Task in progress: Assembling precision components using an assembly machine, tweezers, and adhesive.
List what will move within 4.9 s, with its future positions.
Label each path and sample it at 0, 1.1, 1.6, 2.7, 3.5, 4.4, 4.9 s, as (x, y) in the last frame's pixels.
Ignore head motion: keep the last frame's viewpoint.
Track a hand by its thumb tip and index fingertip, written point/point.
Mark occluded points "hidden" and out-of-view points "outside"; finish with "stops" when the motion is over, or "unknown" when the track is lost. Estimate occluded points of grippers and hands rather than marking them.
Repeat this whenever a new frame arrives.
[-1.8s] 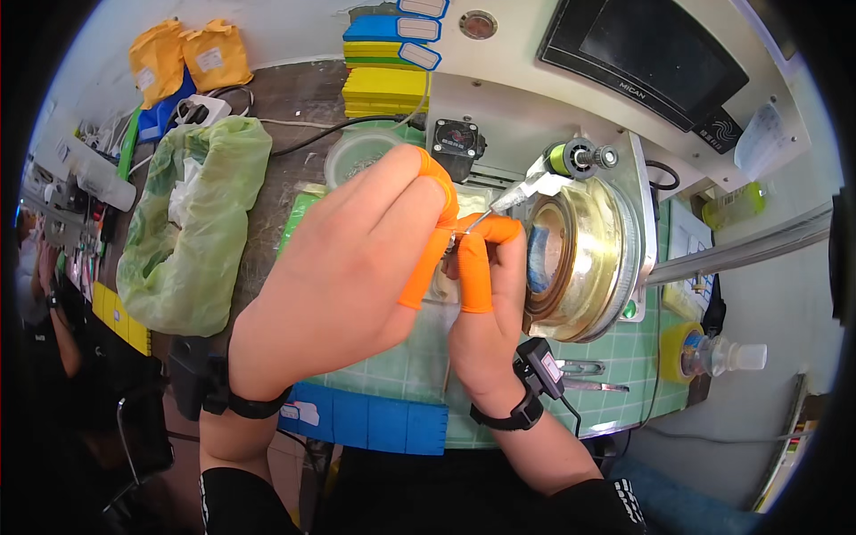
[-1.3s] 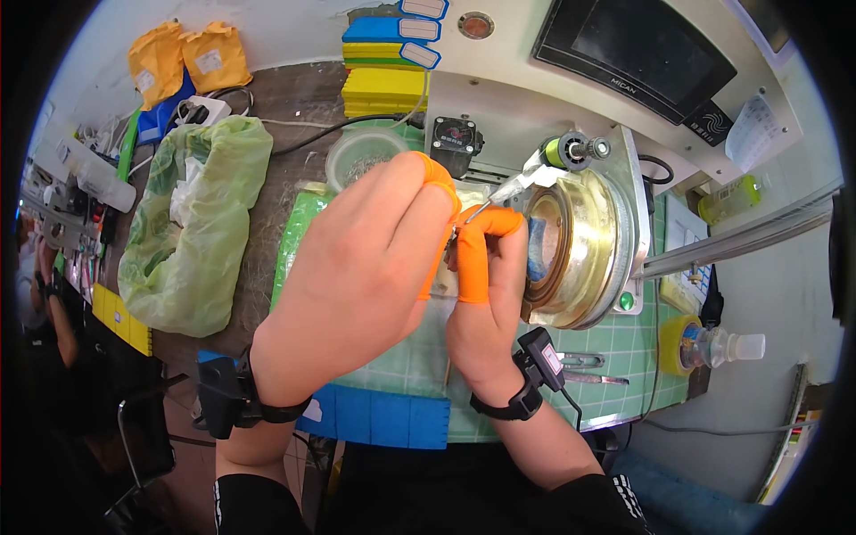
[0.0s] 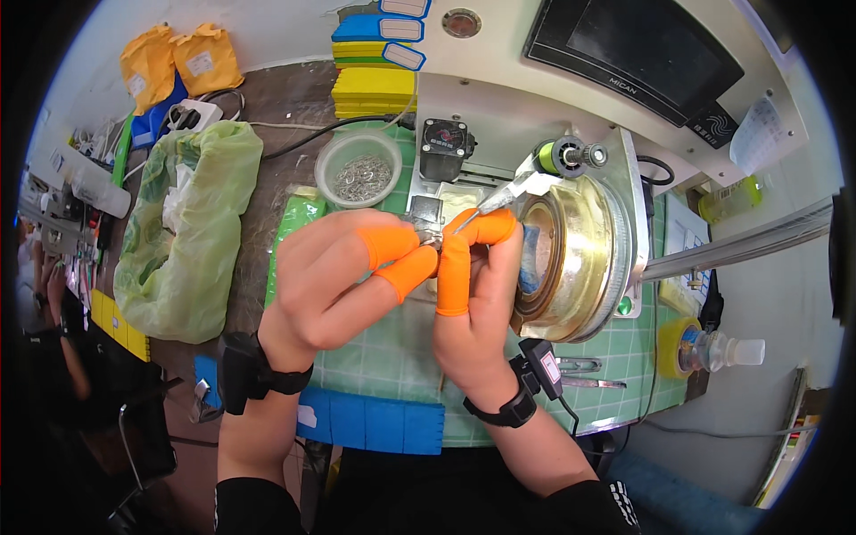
left hand: (401, 279)/(417, 254) (332, 285)/(329, 257) (370, 321)/(377, 294) (441, 459)/(495, 443) (420, 496)/(451, 484) (459, 507)/(455, 491) (334, 446)/(317, 430)
right hand: (433, 248)/(448, 236) (390, 284)/(392, 253) (404, 489)/(389, 467) unknown

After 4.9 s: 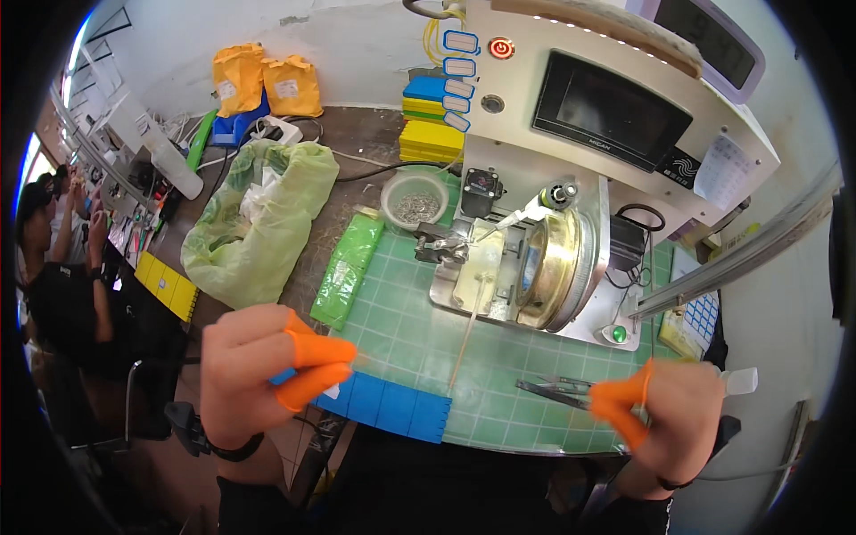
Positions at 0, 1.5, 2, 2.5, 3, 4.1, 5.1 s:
left hand: (354, 377)/(345, 357) (502, 261)/(506, 234) (494, 247)/(500, 230) (514, 259)/(520, 236) (401, 256)/(427, 237) (385, 242)/(386, 231) (396, 257)/(395, 244)
right hand: (593, 410)/(614, 402) (547, 265)/(547, 255) (547, 269)/(548, 253) (557, 258)/(559, 251) (597, 283)/(607, 267) (625, 282)/(633, 270) (611, 298)/(619, 284)

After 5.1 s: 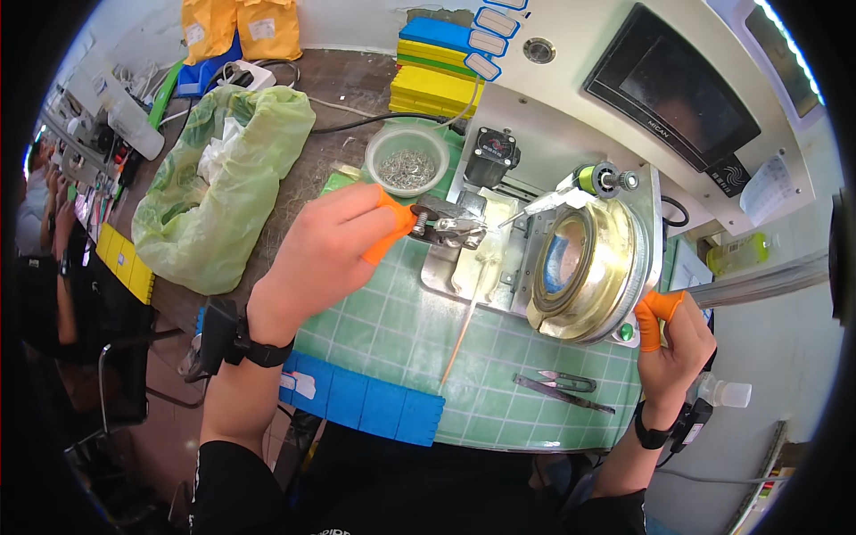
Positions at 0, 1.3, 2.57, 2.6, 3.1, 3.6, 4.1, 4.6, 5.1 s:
left hand: (398, 233)/(399, 218) (352, 213)/(356, 191) (446, 197)/(463, 209) (460, 193)/(475, 212) (459, 191)/(479, 191) (481, 164)/(487, 184) (596, 176)/(613, 162) (488, 222)/(509, 211) (440, 328)/(444, 313)
right hand: (636, 306)/(648, 294) (687, 330)/(695, 322) (627, 423)/(627, 404) (580, 434)/(587, 414) (476, 266)/(506, 227) (498, 235)/(496, 225) (490, 224)/(487, 219) (498, 205)/(501, 178) (497, 258)/(488, 236)

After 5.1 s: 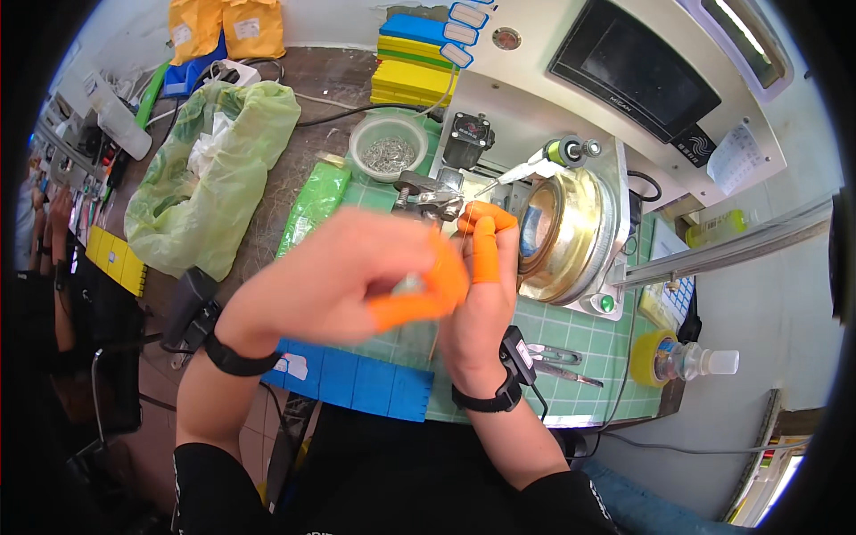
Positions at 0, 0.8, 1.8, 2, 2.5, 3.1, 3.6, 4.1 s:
wooden adhesive applicator stick: (433, 345) (433, 345) (452, 291) (476, 275) (507, 302) (471, 301) (452, 304) (452, 304)
left hand: (423, 296)/(426, 280) (462, 190)/(479, 171) (419, 346)/(424, 335) (424, 343)/(426, 334) (418, 339)/(421, 330) (416, 333)/(420, 326) (415, 331)/(417, 324) (370, 149)/(381, 146)
right hand: (475, 230)/(466, 211) (473, 179)/(474, 172) (454, 338)/(447, 324) (465, 304)/(468, 266) (510, 377)/(509, 345) (458, 369)/(469, 315) (579, 347)/(615, 304) (647, 350)/(655, 322)

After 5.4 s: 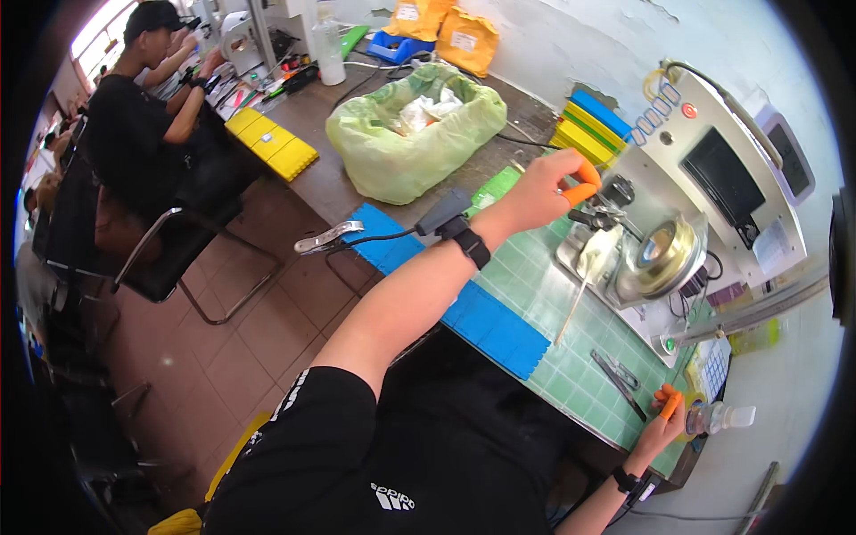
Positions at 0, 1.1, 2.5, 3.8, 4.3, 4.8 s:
left hand: (589, 191)/(591, 185) (587, 189)/(588, 182) (571, 191)/(574, 185) stops

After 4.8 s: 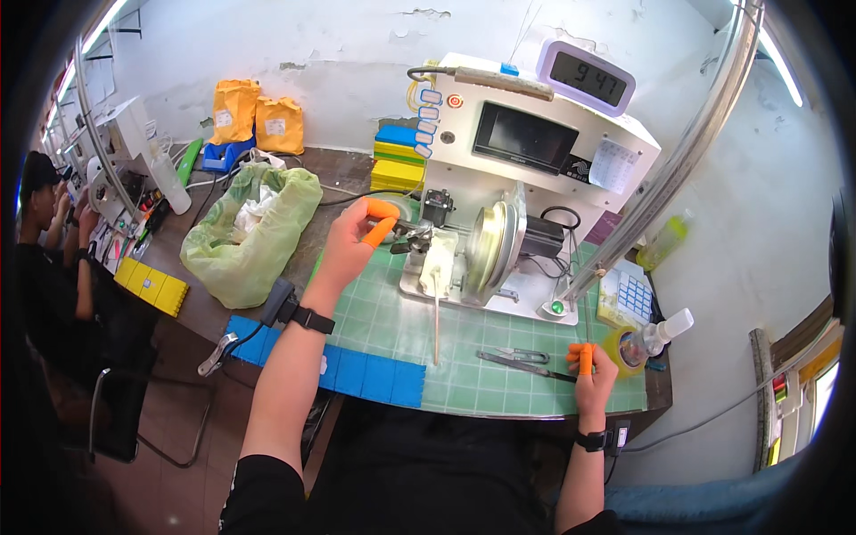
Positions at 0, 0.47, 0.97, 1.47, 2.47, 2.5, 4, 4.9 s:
left hand: (391, 223)/(393, 215) (392, 224)/(395, 215) (391, 224)/(394, 215) (394, 223)/(396, 215) (398, 224)/(400, 213) (400, 225)/(403, 214) (239, 247)/(254, 217) (431, 240)/(426, 236)
right hand: (585, 350)/(573, 349) (588, 349)/(575, 350) (585, 350)/(574, 350) (585, 350)/(575, 349) (586, 356)/(576, 350) (583, 357)/(574, 350) (539, 368)/(534, 350) (512, 371)/(513, 354)

